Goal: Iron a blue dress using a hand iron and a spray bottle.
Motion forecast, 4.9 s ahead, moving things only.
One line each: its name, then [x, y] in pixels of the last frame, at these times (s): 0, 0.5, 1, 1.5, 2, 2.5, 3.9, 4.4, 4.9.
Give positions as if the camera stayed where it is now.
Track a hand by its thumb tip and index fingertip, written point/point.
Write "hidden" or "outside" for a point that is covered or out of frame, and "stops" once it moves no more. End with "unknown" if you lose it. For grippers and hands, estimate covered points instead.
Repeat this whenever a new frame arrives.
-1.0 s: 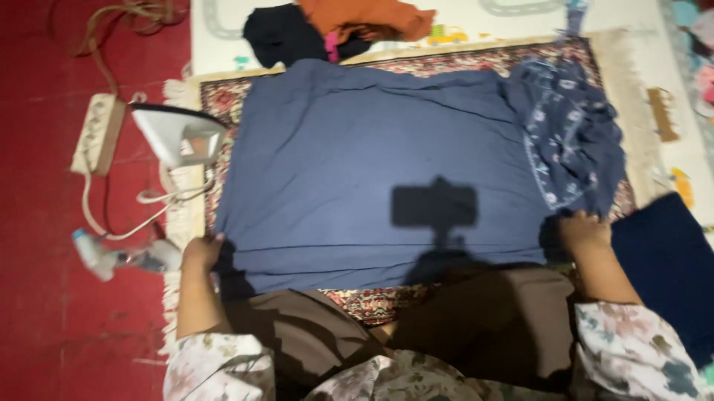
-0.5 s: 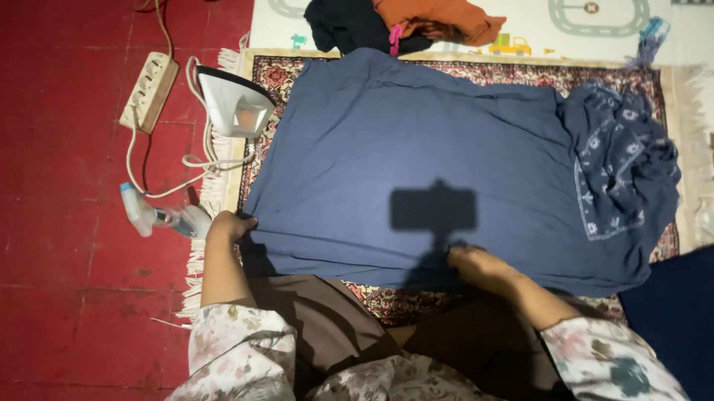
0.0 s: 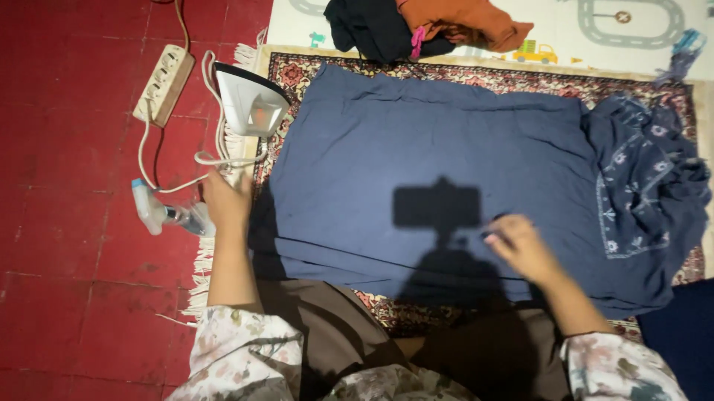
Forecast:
white electric iron: [250, 100] [231, 99] [396, 177] [445, 190] [445, 188] [450, 205] [538, 195] [466, 219] [536, 207]
left hand: [253, 178]/[222, 174] [241, 107]/[207, 110] [383, 184]/[375, 162] [456, 199]/[442, 177] [465, 191]/[439, 174] [462, 210]/[438, 193] [560, 205]/[531, 183] [471, 232]/[456, 206] [558, 220]/[536, 197]
right hand: [489, 245]/[491, 229] [502, 233]/[518, 190] [498, 235]/[515, 192] [490, 241]/[517, 189] [493, 242]/[519, 188] [527, 246]/[570, 200] [566, 239]/[576, 212] [568, 241]/[576, 212] [583, 228]/[596, 221]

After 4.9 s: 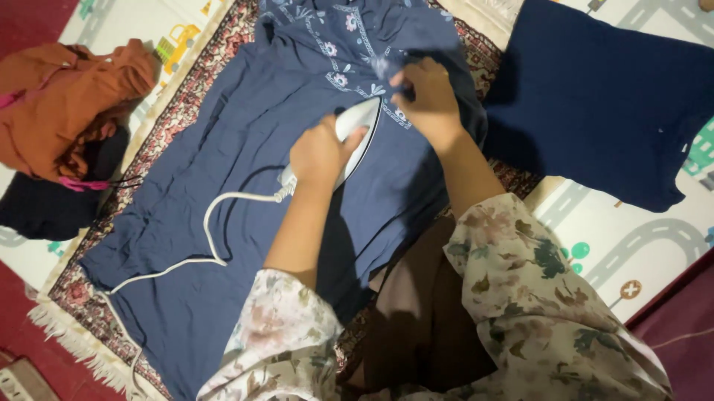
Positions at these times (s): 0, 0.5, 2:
white electric iron: [340, 143] [288, 283] [356, 176]
left hand: [365, 131]/[334, 130] [307, 279]/[281, 275] [384, 165]/[358, 157]
right hand: [397, 98]/[396, 82] [393, 100]/[405, 93] [401, 82]/[404, 82]

